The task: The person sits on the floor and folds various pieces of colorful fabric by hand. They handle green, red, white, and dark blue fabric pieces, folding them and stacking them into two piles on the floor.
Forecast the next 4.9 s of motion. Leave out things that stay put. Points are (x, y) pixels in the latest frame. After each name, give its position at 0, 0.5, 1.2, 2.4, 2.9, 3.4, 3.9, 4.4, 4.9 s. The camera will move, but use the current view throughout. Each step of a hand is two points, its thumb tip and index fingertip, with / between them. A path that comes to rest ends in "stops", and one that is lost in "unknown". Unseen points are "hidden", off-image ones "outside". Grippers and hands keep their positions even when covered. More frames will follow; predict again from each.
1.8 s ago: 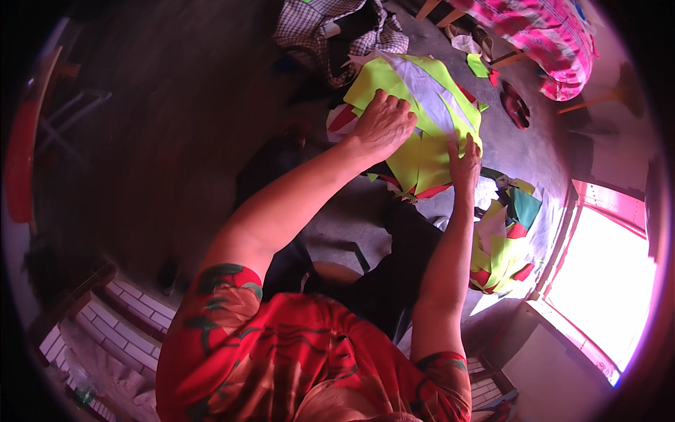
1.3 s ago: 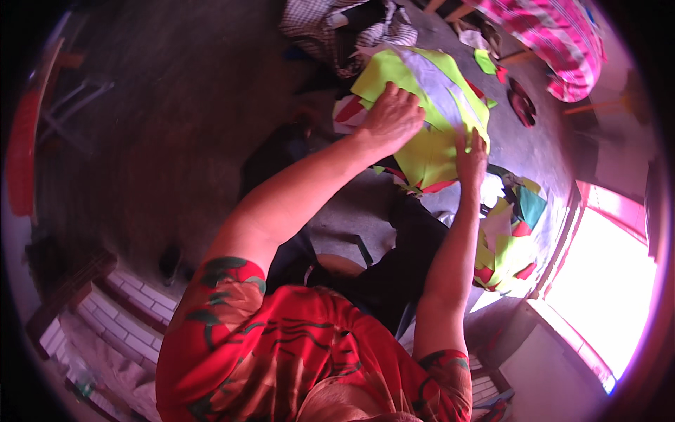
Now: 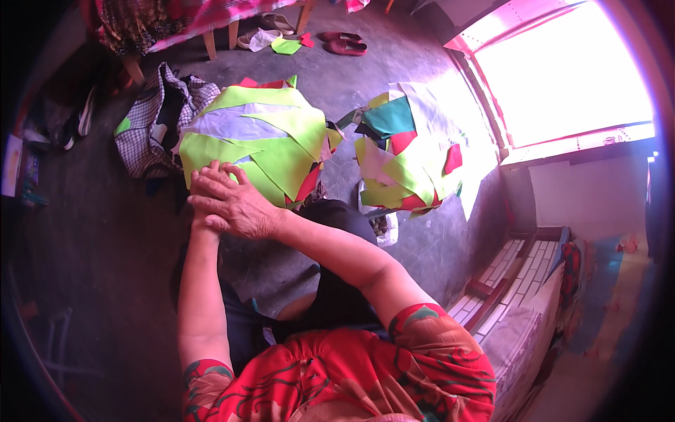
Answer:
neon green fabric piece: (417, 170) (417, 170) (417, 170) (425, 142) (263, 156) (242, 159) (242, 155) (237, 160) (240, 162)
left hand: (214, 193)/(209, 181) (233, 178)/(229, 167) (236, 182)/(231, 167) (238, 180)/(232, 165) (223, 145)/(249, 149) (231, 151)/(236, 143) (226, 151)/(232, 143) (223, 155)/(229, 144) (229, 156)/(234, 140)
right hand: (208, 227)/(198, 192) (256, 215)/(246, 175) (397, 182)/(420, 160) (448, 154)/(429, 140) (298, 138)/(272, 134) (261, 161)/(254, 148) (265, 154)/(258, 142) stops

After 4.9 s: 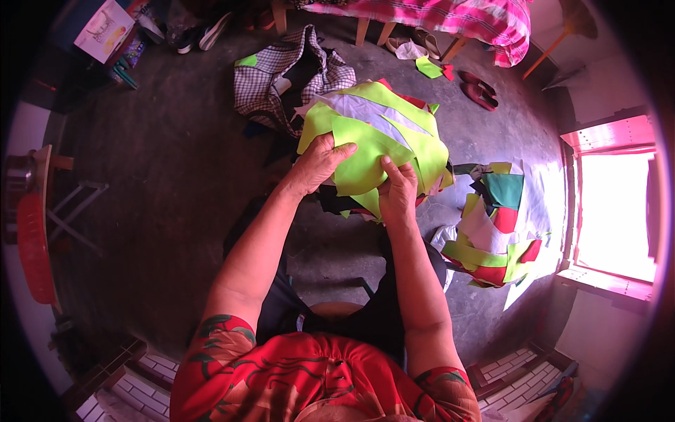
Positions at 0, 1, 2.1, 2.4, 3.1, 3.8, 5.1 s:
neon green fabric piece: (363, 156) (360, 158) (354, 173) (355, 169) (369, 153) (362, 152) (347, 136)
left hand: (357, 145)/(366, 133) (352, 149)/(359, 144) (355, 165)/(363, 160) (353, 162)/(358, 155) (361, 161)/(357, 151) (366, 165)/(358, 153) (339, 137)/(348, 134)
right hand: (387, 158)/(389, 148) (384, 160)/(383, 154) (367, 164)/(374, 152) (362, 167)/(364, 163) (372, 161)/(372, 157) (360, 166)/(360, 151) (363, 168)/(371, 147)

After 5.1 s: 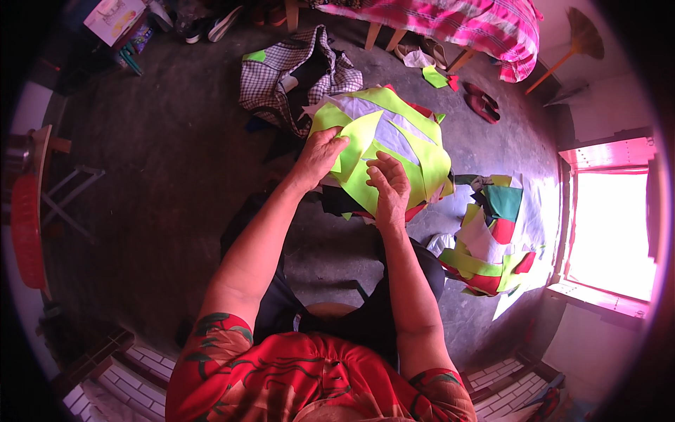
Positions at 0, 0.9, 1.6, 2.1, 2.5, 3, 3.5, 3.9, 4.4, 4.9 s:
neon green fabric piece: (356, 139) (369, 160) (399, 91) (351, 109) (349, 108) (355, 114) stops
left hand: (349, 140)/(356, 138) (356, 131)/(371, 140) (352, 132)/(361, 140) (361, 140)/(367, 147) (358, 138)/(365, 143) (373, 188)/(373, 182) (370, 183)/(368, 178) (363, 175)/(361, 170) (355, 185)/(355, 179) (357, 179)/(358, 172)
right hand: (369, 172)/(378, 152) (377, 173)/(380, 147) (378, 106)/(392, 97) (334, 131)/(356, 105) (346, 123)/(365, 98) (328, 206)/(332, 175) (334, 196)/(334, 186) (327, 194)/(335, 184) (314, 204)/(318, 185) (312, 205)/(318, 186)

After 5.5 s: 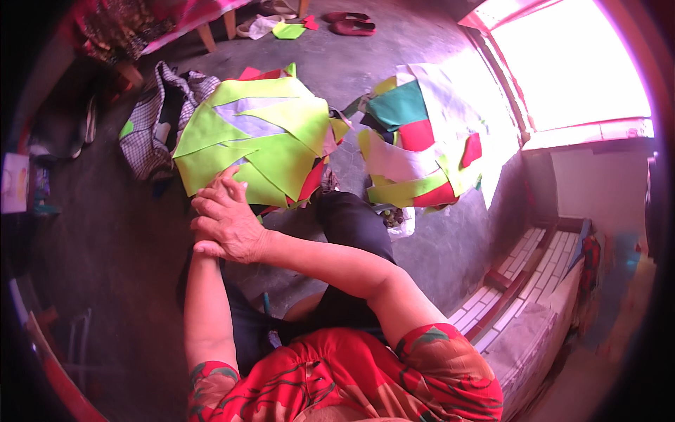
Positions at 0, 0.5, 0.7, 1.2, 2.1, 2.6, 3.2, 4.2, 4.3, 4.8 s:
small red fabric piece: (471, 150) (471, 150) (471, 150) (471, 150) (481, 153) (450, 166) (469, 170) hidden hidden hidden
neon green fabric piece: (460, 171) (460, 171) (460, 171) (460, 171) (460, 171) (460, 171) (460, 182) (461, 151) (423, 149) (250, 193)
left hand: (241, 182)/(240, 173) (243, 193)/(242, 182) (242, 189)/(241, 178) (238, 178)/(236, 165) (239, 182)/(237, 166) (238, 185)/(235, 171) (238, 185)/(235, 170) (242, 182)/(240, 168) (249, 179)/(247, 166) (242, 166)/(240, 144)
right hand: (199, 252)/(201, 222) (200, 252)/(200, 224) (203, 255)/(197, 224) (307, 182)/(305, 161) (489, 157)/(489, 157) (444, 169)/(455, 164) (476, 164)/(475, 162) (478, 144)/(476, 137) (449, 132)/(444, 121) (276, 155)/(262, 143)

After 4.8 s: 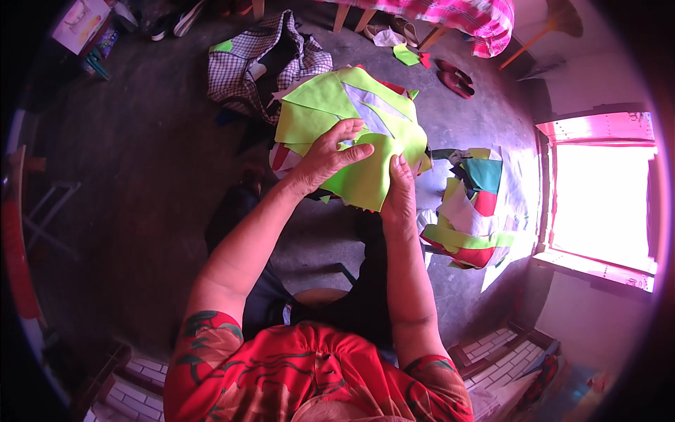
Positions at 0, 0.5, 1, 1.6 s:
small red fabric piece: hidden hidden (377, 144) (375, 169)
neon green fabric piece: (366, 173) (389, 147) (375, 130) (350, 134)
left hand: (370, 148)/(365, 128) (381, 178)/(379, 139) (366, 152)/(371, 135) (327, 115)/(342, 116)
right hand: (399, 157)/(388, 140) (395, 145)/(387, 136) (372, 150)/(382, 133) (391, 155)/(394, 144)

